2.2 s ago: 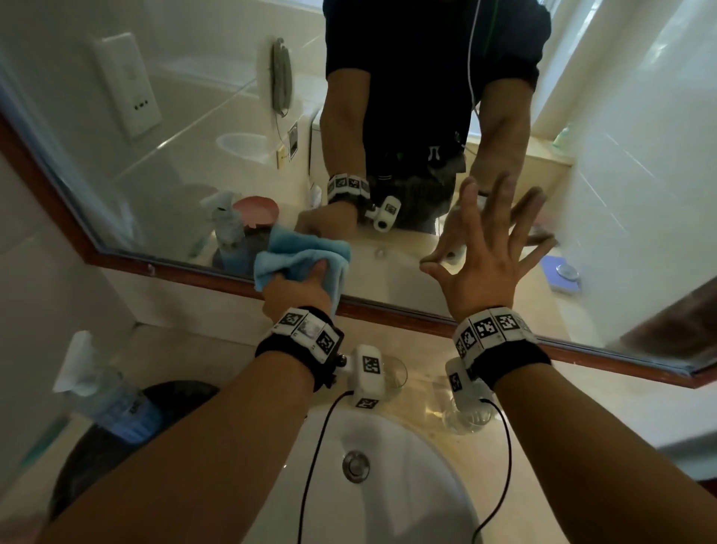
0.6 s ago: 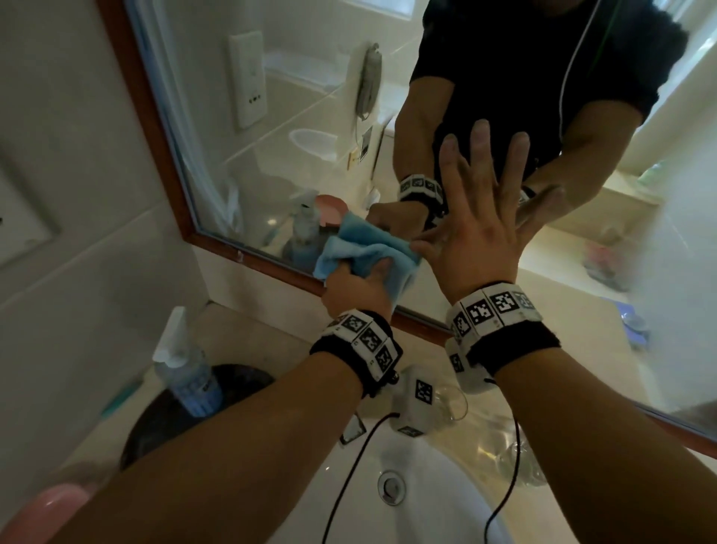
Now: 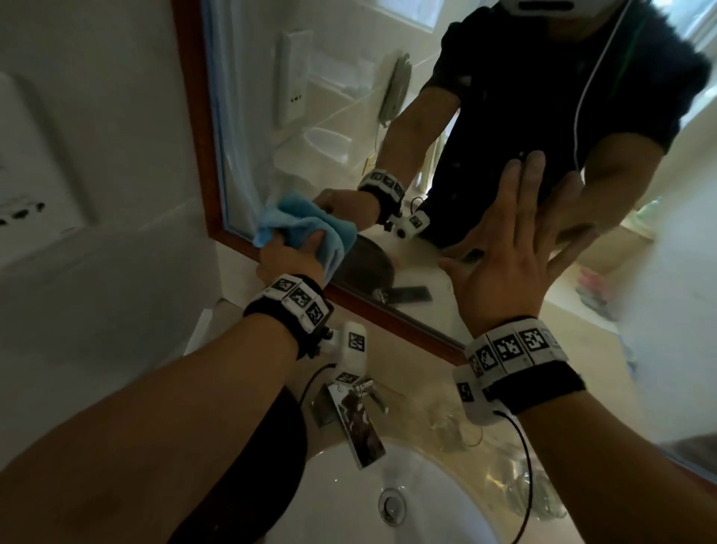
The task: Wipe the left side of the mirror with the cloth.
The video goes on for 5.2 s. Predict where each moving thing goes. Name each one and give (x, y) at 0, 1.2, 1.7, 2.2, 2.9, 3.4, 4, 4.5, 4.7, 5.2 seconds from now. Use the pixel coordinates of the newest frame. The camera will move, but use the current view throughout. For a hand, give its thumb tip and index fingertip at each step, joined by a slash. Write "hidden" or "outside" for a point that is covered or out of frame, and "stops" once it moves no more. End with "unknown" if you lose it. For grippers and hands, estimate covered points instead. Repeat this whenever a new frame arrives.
blue cloth: (300, 233) (252, 143) (240, 182) (246, 207) (234, 45) (236, 84) outside outside outside outside
left hand: (315, 227)/(288, 228) (266, 127)/(242, 131) (253, 180)/(238, 182) (252, 195)/(239, 203) (269, 49)/(240, 43) (271, 113)/(237, 80) outside outside outside outside
right hand: (446, 253)/(516, 165) (376, 207)/(445, 112) (372, 207)/(439, 115) (367, 208)/(434, 119) (355, 175)/(405, 63) (343, 59)/outside (338, 56)/outside (334, 37)/outside outside outside

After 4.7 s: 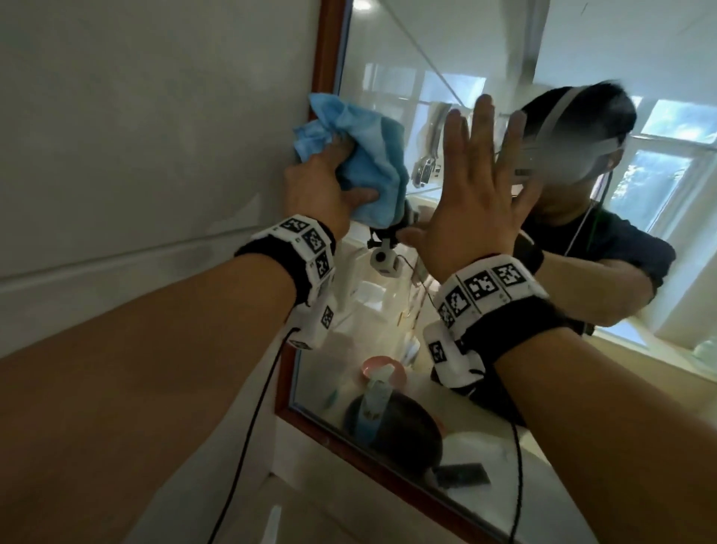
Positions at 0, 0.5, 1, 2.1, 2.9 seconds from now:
blue cloth: (354, 151) (355, 144) (360, 119) (354, 162) (324, 293)
left hand: (376, 191)/(356, 143) (379, 182)/(363, 132) (384, 163)/(366, 111) (370, 197)/(359, 155) (343, 331)/(333, 305)
right hand: (400, 217)/(461, 117) (399, 221)/(455, 120) (405, 221)/(456, 120) (414, 236)/(441, 156) (413, 291)/(437, 218)

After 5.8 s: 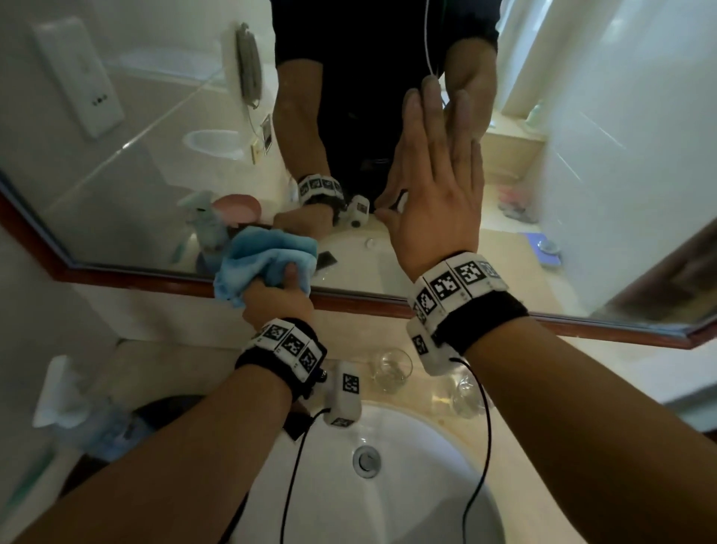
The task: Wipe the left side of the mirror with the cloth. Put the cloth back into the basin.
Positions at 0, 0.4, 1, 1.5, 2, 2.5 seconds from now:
blue cloth: (264, 267) (306, 274) (344, 280) (286, 286) (155, 349) (148, 433)
left hand: (284, 262)/(271, 272) (329, 268)/(311, 278) (356, 273)/(343, 281) (305, 275)/(300, 291) (159, 349)/(154, 311) (119, 445)/(144, 392)

